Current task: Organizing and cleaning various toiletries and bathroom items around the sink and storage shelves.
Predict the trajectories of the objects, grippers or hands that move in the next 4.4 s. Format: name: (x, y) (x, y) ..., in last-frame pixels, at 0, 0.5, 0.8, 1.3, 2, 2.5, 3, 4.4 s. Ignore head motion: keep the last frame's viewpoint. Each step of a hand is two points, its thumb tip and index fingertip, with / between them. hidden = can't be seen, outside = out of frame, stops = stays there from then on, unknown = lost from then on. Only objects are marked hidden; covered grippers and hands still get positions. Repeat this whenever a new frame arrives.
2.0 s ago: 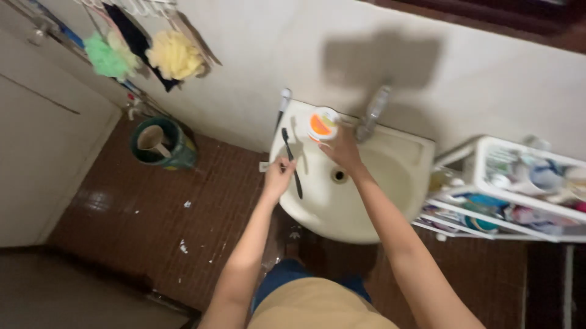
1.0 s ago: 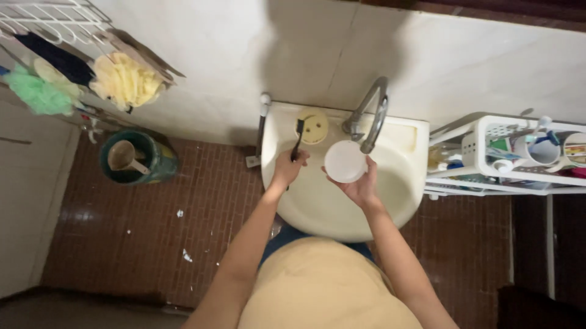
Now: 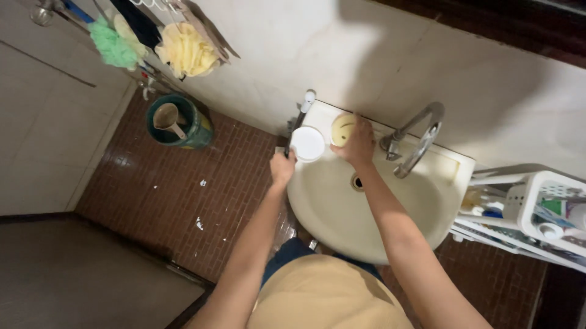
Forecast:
black toothbrush: (289, 146) (290, 140) (285, 145) (303, 141) (291, 150) (300, 151) (299, 151) (321, 135)
white and orange cleaning paste tub: (344, 133) (346, 142) (326, 131) (319, 129) (328, 127) (331, 131) (341, 132) (344, 133)
yellow smiley-face sponge: (344, 129) (349, 140) (328, 129) (320, 127) (329, 123) (332, 126) (344, 126) (346, 126)
left hand: (293, 150)/(291, 159) (299, 147)/(303, 147) (294, 147)/(296, 152) (311, 144)/(310, 139) (303, 153)/(303, 149) (312, 153)/(311, 150) (311, 155)/(311, 151) (331, 144)/(325, 139)
right hand: (331, 147)/(358, 113) (334, 155)/(362, 122) (316, 147)/(338, 109) (316, 147)/(325, 106) (329, 129)/(344, 112) (336, 129)/(346, 114) (348, 130)/(355, 132) (353, 129)/(358, 127)

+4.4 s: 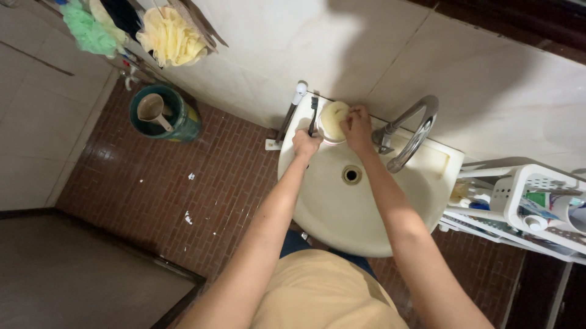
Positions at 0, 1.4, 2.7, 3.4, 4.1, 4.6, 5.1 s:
black toothbrush: (311, 128) (318, 140) (317, 141) (319, 147) (315, 155) (306, 164) (291, 176)
white and orange cleaning paste tub: (334, 125) (337, 148) stops
yellow smiley-face sponge: (336, 119) (357, 180) (363, 182) (365, 180) (358, 176) (348, 166) (351, 133)
left hand: (322, 136)/(315, 131) (306, 153)/(315, 146) (306, 155)/(309, 150) (307, 159)/(311, 154) (304, 164)/(309, 156) (307, 171)/(306, 162) (293, 183)/(292, 173)
right hand: (343, 122)/(348, 120) (363, 187)/(357, 180) (371, 187)/(360, 177) (369, 185)/(356, 175) (366, 181)/(355, 173) (359, 176)/(355, 160) (372, 125)/(363, 123)

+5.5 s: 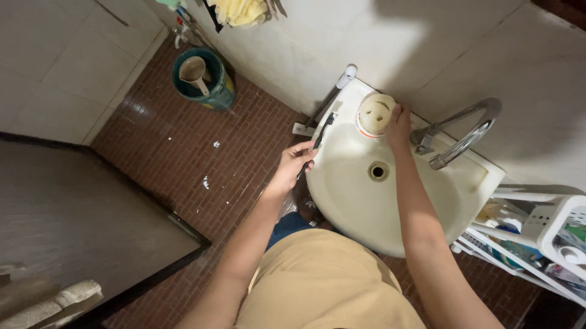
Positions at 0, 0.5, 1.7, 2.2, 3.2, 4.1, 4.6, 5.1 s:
black toothbrush: (317, 143) (318, 151) (322, 151) (326, 147) (329, 148) stops
white and orange cleaning paste tub: (373, 119) (366, 122) (372, 131) (375, 135) (512, 217) (547, 204) outside outside
yellow smiley-face sponge: (376, 113) (368, 117) (372, 128) (376, 131) (525, 217) (565, 206) outside outside
left hand: (316, 152)/(317, 144) (318, 158)/(319, 150) (319, 153)/(322, 148) (324, 148)/(327, 144) (328, 148)/(329, 146) stops
right hand: (397, 105)/(399, 105) (363, 140)/(382, 92) (354, 143)/(402, 141) (362, 144)/(368, 151) (492, 231)/(498, 223) (534, 213)/(526, 206) outside outside

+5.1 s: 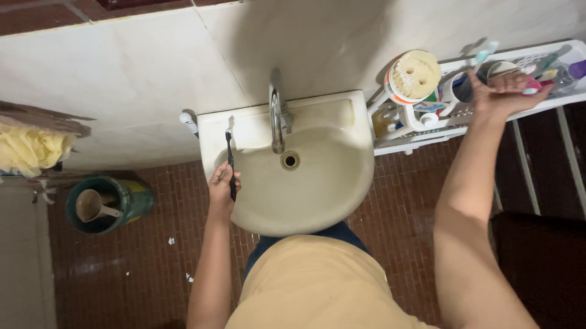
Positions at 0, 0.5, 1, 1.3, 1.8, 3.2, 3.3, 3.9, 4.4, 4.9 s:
black toothbrush: (231, 164) (235, 165) (235, 163) (226, 150) (255, 164) (245, 136) (256, 143) (245, 126) (268, 114) (257, 131)
pale blue and white toothbrush: (479, 62) (483, 66) (477, 78) stops
left hand: (229, 167)/(231, 162) (234, 167)/(236, 162) (233, 167)/(234, 161) (228, 159)/(227, 155) (250, 175)/(252, 169) (240, 145)/(242, 144) (249, 152)/(249, 149) (242, 137)/(243, 135) (251, 121)/(257, 115) (246, 142)/(251, 141)
right hand: (556, 92)/(521, 90) (537, 87)/(503, 92) (521, 116)/(488, 121) (362, 150)/(354, 148) (306, 143)/(305, 136) (296, 126)/(297, 119) (301, 127)/(299, 118) (311, 139)/(313, 126) (313, 142)/(314, 129) (317, 144)/(316, 133)

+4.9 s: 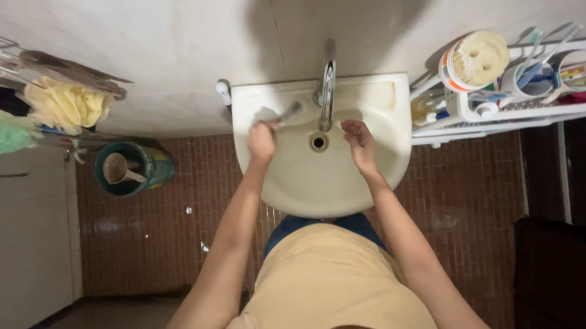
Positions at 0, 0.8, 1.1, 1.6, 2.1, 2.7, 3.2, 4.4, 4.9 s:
black toothbrush: (282, 117) (295, 107) (317, 110) (308, 116) (292, 128) (330, 117) (343, 117) (334, 135) (290, 136)
left hand: (270, 128)/(275, 128) (282, 113)/(289, 111) (303, 111)/(308, 110) (295, 123)/(301, 120) (293, 136)/(297, 134) (325, 134)/(325, 130) (332, 136)/(334, 134) (323, 147)/(328, 141) (288, 152)/(289, 146)
right hand: (348, 134)/(347, 122) (349, 135)/(349, 126) (349, 140)/(348, 131) (367, 142)/(366, 132) (382, 138)/(380, 131) (388, 138)/(387, 132) (386, 142)/(385, 132) (376, 143)/(374, 135) (372, 141)/(370, 134)

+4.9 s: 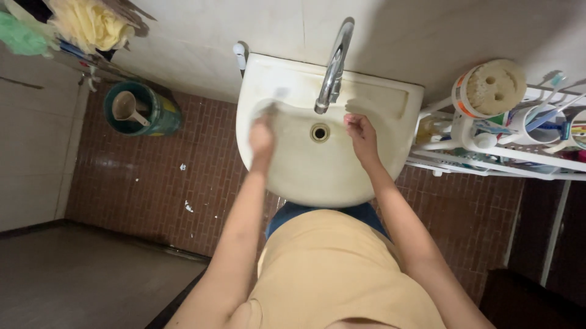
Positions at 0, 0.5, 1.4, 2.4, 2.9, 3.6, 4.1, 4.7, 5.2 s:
black toothbrush: (273, 106) (277, 110) (266, 92) (303, 95) (314, 110) (338, 101) (329, 102) (337, 94) (346, 99)
left hand: (267, 121)/(269, 115) (274, 125)/(273, 124) (255, 99)/(260, 101) (295, 104)/(298, 101) (315, 125)/(316, 120) (328, 113)/(331, 108) (320, 117)/(322, 116) (326, 109)/(331, 104) (326, 102)/(336, 98)
right hand: (348, 126)/(348, 119) (346, 125)/(346, 119) (346, 128)/(345, 120) (351, 129)/(349, 121) (357, 132)/(357, 122) (361, 133)/(362, 124) (361, 135)/(362, 125) (366, 136)/(368, 126) (369, 141)/(371, 130)

